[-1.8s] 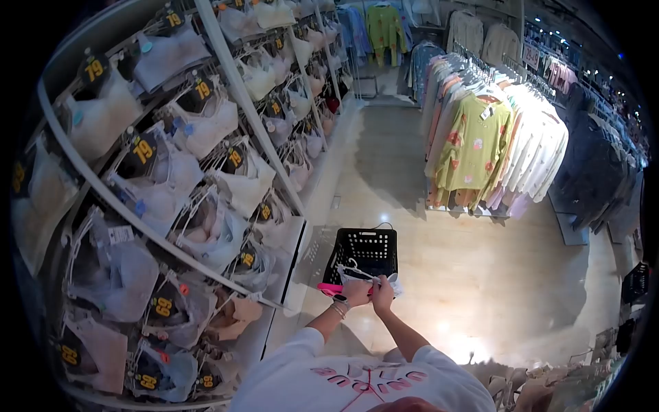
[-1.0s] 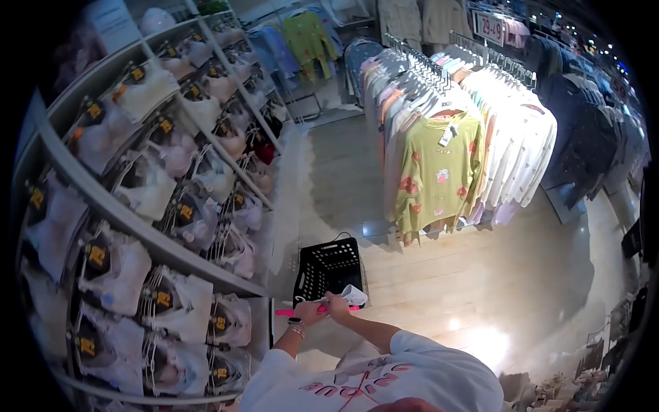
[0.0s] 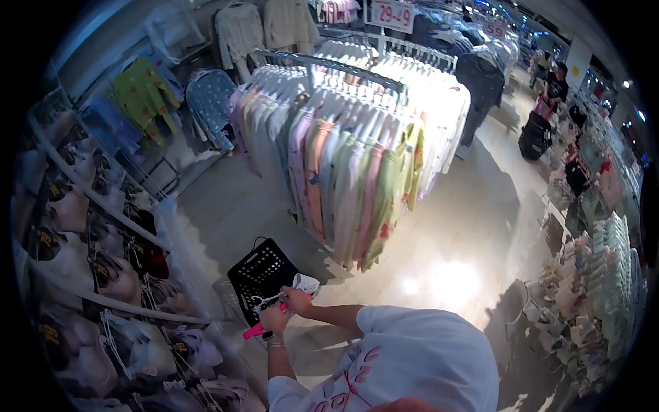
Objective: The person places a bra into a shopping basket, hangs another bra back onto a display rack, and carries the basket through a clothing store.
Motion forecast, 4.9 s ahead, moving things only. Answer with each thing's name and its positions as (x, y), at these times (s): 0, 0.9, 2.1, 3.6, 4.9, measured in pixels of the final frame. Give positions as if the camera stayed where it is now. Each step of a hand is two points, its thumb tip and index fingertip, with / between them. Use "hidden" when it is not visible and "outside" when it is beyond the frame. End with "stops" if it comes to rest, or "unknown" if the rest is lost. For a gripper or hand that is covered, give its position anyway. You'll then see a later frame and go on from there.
black shopping basket with pink handle: (266, 279) (222, 208) (183, 196) (166, 174) (166, 174)
pale blue lace bra on white hanger: (301, 286) (247, 214) (197, 176) (113, 222) (106, 227)
left hand: (290, 307)/(281, 307) (239, 230)/(234, 228) (208, 184)/(206, 185) (105, 235)/(108, 238) (108, 238)/(105, 245)
right hand: (281, 296)/(283, 292) (235, 222)/(237, 219) (202, 154)/(203, 155) (100, 200)/(101, 202) (96, 211)/(91, 206)

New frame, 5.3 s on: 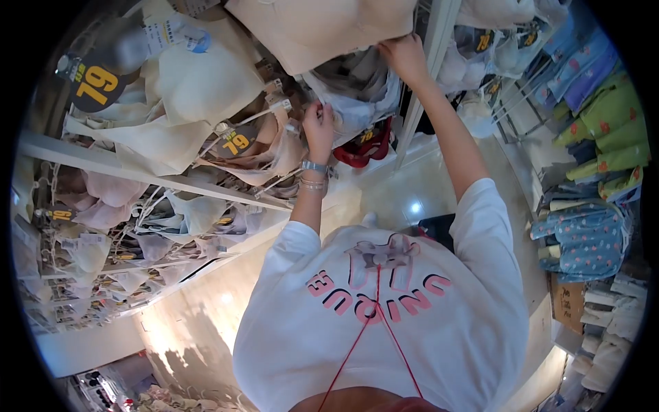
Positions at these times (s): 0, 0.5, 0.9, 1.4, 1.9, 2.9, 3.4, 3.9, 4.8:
pale blue lace bra on white hanger: (357, 106) (406, 144) (442, 181) (449, 178) (476, 153) (479, 192) (474, 208) (453, 206) (418, 184)
left hand: (329, 105)/(324, 102) (369, 128)/(367, 125) (402, 168)/(399, 154) (407, 175)/(402, 158) (431, 150)/(433, 152) (461, 185)/(458, 173) (447, 199)/(453, 197) (445, 227)/(448, 208) (419, 210)/(417, 187)
right hand: (380, 46)/(382, 39) (452, 111)/(454, 106) (487, 159)/(489, 153) (498, 170)/(501, 165) (527, 159)/(530, 154) (543, 183)/(545, 181) (528, 196)/(531, 195) (505, 188)/(509, 185) (469, 154)/(475, 148)

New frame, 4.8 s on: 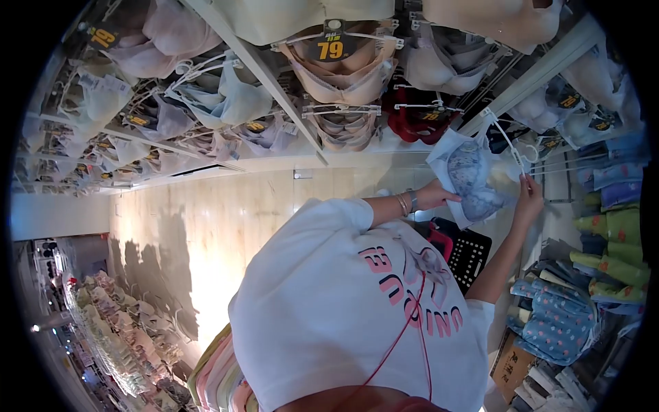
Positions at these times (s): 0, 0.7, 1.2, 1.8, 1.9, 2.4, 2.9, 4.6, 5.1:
pale blue lace bra on white hanger: (468, 177) (461, 174) (437, 182) (425, 208) (424, 210) (412, 213) (406, 215) (525, 140) (543, 155)
left hand: (460, 199)/(464, 180) (450, 201)/(452, 189) (433, 204)/(432, 198) (420, 221)/(419, 217) (421, 222)/(419, 219) (413, 222)/(410, 225) (404, 220)/(400, 225) (491, 74)/(496, 66) (485, 75)/(482, 68)
right hand: (522, 176)/(527, 175) (520, 172)/(525, 171) (494, 176)/(498, 172) (479, 205)/(483, 200) (479, 209)/(484, 204) (471, 221)/(475, 217) (464, 215)/(469, 211) (545, 147)/(546, 145) (535, 116)/(539, 115)

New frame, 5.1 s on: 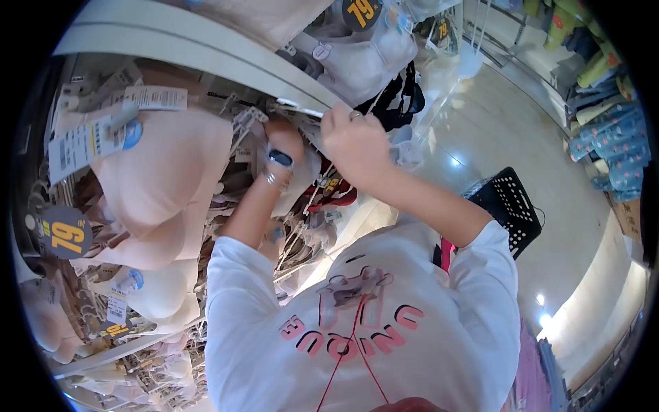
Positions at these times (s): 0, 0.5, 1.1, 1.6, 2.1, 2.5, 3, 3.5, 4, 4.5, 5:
pale blue lace bra on white hanger: (403, 150) (377, 131) (360, 133) (329, 134) hidden hidden hidden hidden hidden hidden hidden
left hand: (292, 132)/(285, 127) (309, 122)/(303, 121) (305, 114)/(299, 109) (307, 139)/(301, 131) (309, 138)/(304, 128) (319, 122)/(313, 114) (332, 113)/(326, 98) (328, 162)/(318, 145) (349, 200)/(337, 190) (447, 246)/(443, 238) (488, 275)/(475, 268)
right hand: (339, 135)/(340, 126) (304, 124)/(305, 119) (287, 119)/(289, 117) (250, 124)/(253, 118) (209, 115)/(210, 108) (197, 102)/(198, 91) (212, 113)/(206, 102) (218, 117)/(210, 104) (256, 114)/(250, 97) (466, 273)/(473, 266) (474, 299)/(484, 296)

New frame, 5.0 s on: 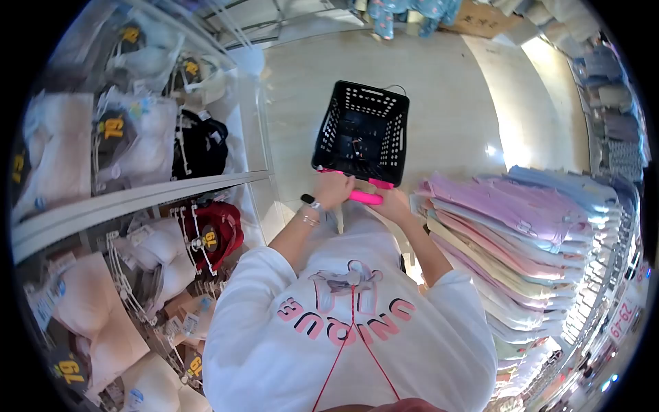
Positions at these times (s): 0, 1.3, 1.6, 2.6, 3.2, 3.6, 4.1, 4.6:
black shopping basket with pink handle: (364, 134) (368, 143) (367, 162) (393, 213) (397, 257) (395, 292) (402, 329) (410, 358)
left hand: (354, 181)/(342, 188) (311, 153)/(303, 149) (313, 133)/(308, 128) (396, 178)/(398, 166) (429, 237)/(430, 228) (429, 279)/(432, 270) (426, 329)/(429, 320) (416, 366)/(419, 359)
right hand: (365, 207)/(374, 197) (318, 225)/(326, 225) (312, 218)/(314, 223) (297, 211)/(288, 213) (347, 251)/(336, 248) (407, 268)/(404, 279) (405, 318)/(402, 322) (400, 356)/(397, 360)

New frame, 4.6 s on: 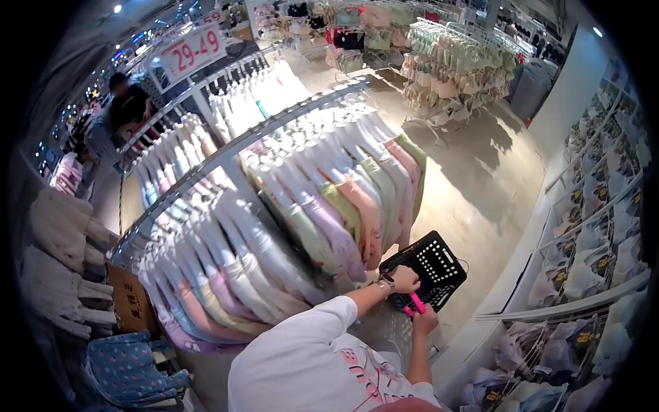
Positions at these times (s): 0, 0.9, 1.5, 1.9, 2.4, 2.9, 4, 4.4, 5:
black shopping basket with pink handle: (425, 272) (502, 207) (510, 168) (518, 154) (529, 142) (528, 128) (531, 111) (534, 103) (531, 100)
left hand: (419, 284)/(411, 284) (497, 214)/(489, 217) (514, 176)/(507, 179) (522, 160)/(516, 164) (529, 146)/(524, 149) (528, 132)/(524, 135) (533, 115)/(529, 117) (536, 112)/(532, 114) (536, 108)/(532, 109)
right hand: (417, 308)/(422, 310) (501, 231)/(505, 233) (516, 193)/(519, 194) (525, 176)/(528, 177) (533, 157)/(535, 158) (533, 142)/(535, 142) (535, 122)/(537, 121) (532, 100)/(531, 98) (538, 103)/(538, 105)

